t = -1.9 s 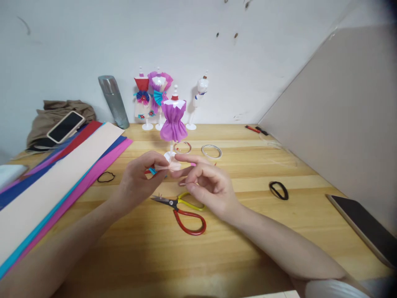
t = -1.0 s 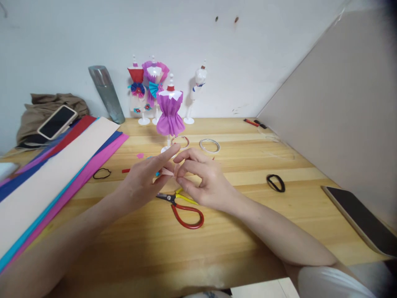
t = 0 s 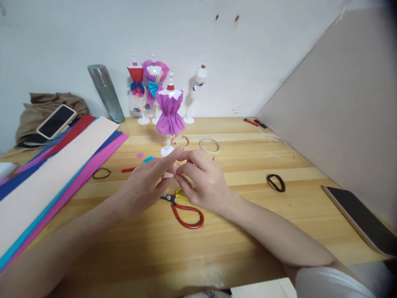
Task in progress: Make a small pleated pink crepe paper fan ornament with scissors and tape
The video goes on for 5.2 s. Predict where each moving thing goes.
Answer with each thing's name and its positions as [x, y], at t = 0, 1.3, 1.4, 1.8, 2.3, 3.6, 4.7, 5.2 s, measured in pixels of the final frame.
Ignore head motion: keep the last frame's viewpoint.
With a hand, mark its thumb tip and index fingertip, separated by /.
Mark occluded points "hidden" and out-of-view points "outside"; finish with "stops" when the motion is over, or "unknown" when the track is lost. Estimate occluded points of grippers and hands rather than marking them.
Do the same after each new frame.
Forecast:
pleated pale pink crepe paper fan: [170, 175] [171, 174] [170, 174] [168, 174] [167, 176] [168, 179] [168, 181] [173, 183]
left hand: [166, 171]/[190, 147] [167, 171]/[188, 146] [166, 172]/[185, 145] [167, 174]/[176, 144] [169, 178]/[177, 151] [168, 180]/[182, 159] [168, 182]/[182, 160] [168, 180]/[186, 157]
right hand: [180, 172]/[177, 178] [181, 172]/[178, 178] [180, 172]/[179, 179] [179, 173]/[180, 180] [178, 174]/[180, 182] [179, 177]/[181, 182] [180, 179]/[181, 183] [176, 177]/[185, 182]

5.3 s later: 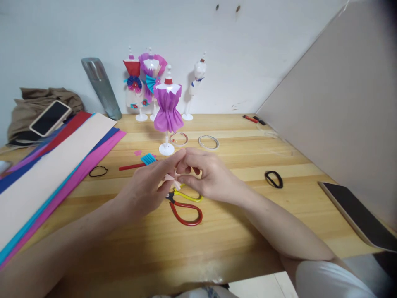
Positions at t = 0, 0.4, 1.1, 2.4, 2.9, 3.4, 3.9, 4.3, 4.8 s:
pleated pale pink crepe paper fan: [172, 181] [175, 182] [179, 181] [181, 179] [190, 191] [184, 192] [171, 169] [168, 167] [175, 169]
left hand: [167, 176]/[186, 153] [169, 177]/[194, 154] [173, 177]/[195, 159] [169, 178]/[190, 163] [171, 206]/[198, 212] [176, 187]/[186, 170] [169, 167]/[164, 146] [170, 167]/[166, 148] [175, 169]/[174, 154]
right hand: [176, 174]/[183, 178] [179, 174]/[179, 176] [180, 175]/[178, 177] [177, 175]/[185, 175] [182, 184]/[180, 185] [179, 186]/[175, 190] [161, 195]/[159, 168] [172, 171]/[170, 168] [179, 168]/[173, 172]

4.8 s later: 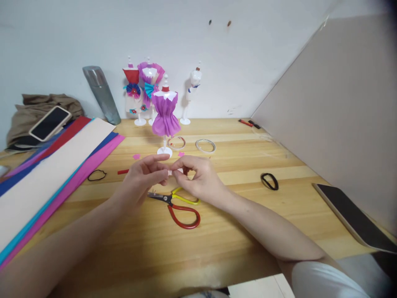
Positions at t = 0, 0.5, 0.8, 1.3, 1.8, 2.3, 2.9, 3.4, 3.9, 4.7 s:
pleated pale pink crepe paper fan: [172, 172] [167, 178] [165, 178] [164, 178] [171, 173] [167, 176] [168, 171] [169, 175] [167, 172] [165, 166]
left hand: [172, 172]/[171, 157] [172, 172]/[171, 163] [172, 172]/[172, 166] [170, 172]/[173, 169] [174, 176]/[172, 162] [171, 176]/[171, 160] [169, 174]/[170, 158] [164, 179]/[174, 160] [155, 168]/[165, 153] [173, 172]/[171, 175]
right hand: [177, 171]/[170, 175] [174, 175]/[170, 179] [173, 172]/[169, 178] [171, 178]/[165, 178] [175, 175]/[170, 177] [173, 174]/[172, 170] [170, 170]/[171, 171] [176, 177]/[175, 180] [173, 174]/[172, 177] [176, 169]/[171, 169]

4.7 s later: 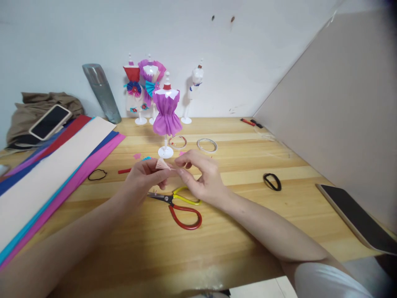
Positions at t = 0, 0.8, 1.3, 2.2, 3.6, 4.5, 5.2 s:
pleated pale pink crepe paper fan: [166, 166] [166, 168] [167, 167] [172, 181] [169, 173] [171, 181] [172, 179]
left hand: [174, 173]/[172, 175] [172, 174]/[171, 175] [171, 169]/[172, 173] [176, 187]/[171, 190] [172, 175]/[167, 181] [175, 184]/[166, 189] [175, 184]/[167, 188]
right hand: [178, 169]/[173, 169] [179, 175]/[177, 178] [179, 172]/[184, 181] [182, 175]/[181, 180] [181, 175]/[187, 179] [177, 173]/[179, 177] [177, 178]/[174, 178]

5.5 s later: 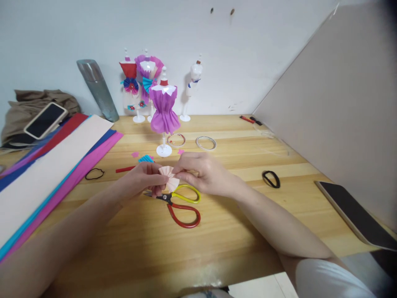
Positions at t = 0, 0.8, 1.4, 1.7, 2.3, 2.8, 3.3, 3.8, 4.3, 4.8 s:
pleated pale pink crepe paper fan: [169, 178] [170, 172] [168, 180] [166, 180] [163, 175] [162, 169] [171, 170] [150, 151] [155, 157] [155, 159]
short thin copper wire piece: hidden hidden hidden hidden [152, 191] [152, 191] [152, 191] [152, 191] [152, 192] [161, 180]
left hand: [173, 179]/[166, 187] [166, 160]/[164, 179] [176, 174]/[170, 184] [175, 180]/[169, 184] [172, 173]/[167, 179] [169, 166]/[166, 174] [179, 173]/[175, 173] [159, 149]/[158, 152] [163, 155]/[160, 160] [162, 159]/[161, 163]
right hand: [175, 173]/[174, 178] [178, 169]/[178, 174] [172, 175]/[173, 179] [170, 175]/[171, 180] [186, 144]/[191, 157] [197, 141]/[198, 140] [180, 159]/[178, 161] [178, 166]/[174, 168] [155, 190]/[156, 193] [165, 177]/[165, 182]

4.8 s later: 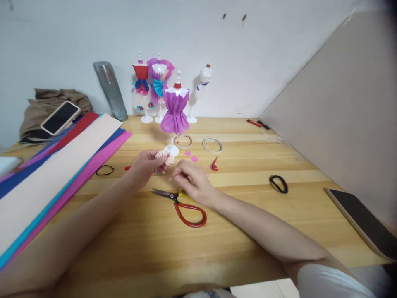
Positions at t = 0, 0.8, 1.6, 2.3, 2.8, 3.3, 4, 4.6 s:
pleated pale pink crepe paper fan: [165, 158] [174, 168] [176, 172] [177, 169] [178, 169] [177, 169] [174, 172] [170, 171]
short thin copper wire piece: [171, 178] [185, 164] [182, 169] [184, 165] [185, 168] hidden hidden hidden
left hand: [172, 158]/[170, 162] [184, 172]/[180, 171] [186, 172]/[180, 174] [184, 164]/[183, 171] [187, 169]/[182, 177] [186, 169]/[181, 178] [187, 181]/[188, 172] [182, 179]/[182, 170]
right hand: [174, 175]/[175, 180] [191, 161]/[191, 168] [186, 168]/[187, 173] [190, 165]/[187, 170] [190, 168]/[187, 174] [188, 172]/[186, 174] [186, 173]/[184, 177] [182, 175]/[178, 178]

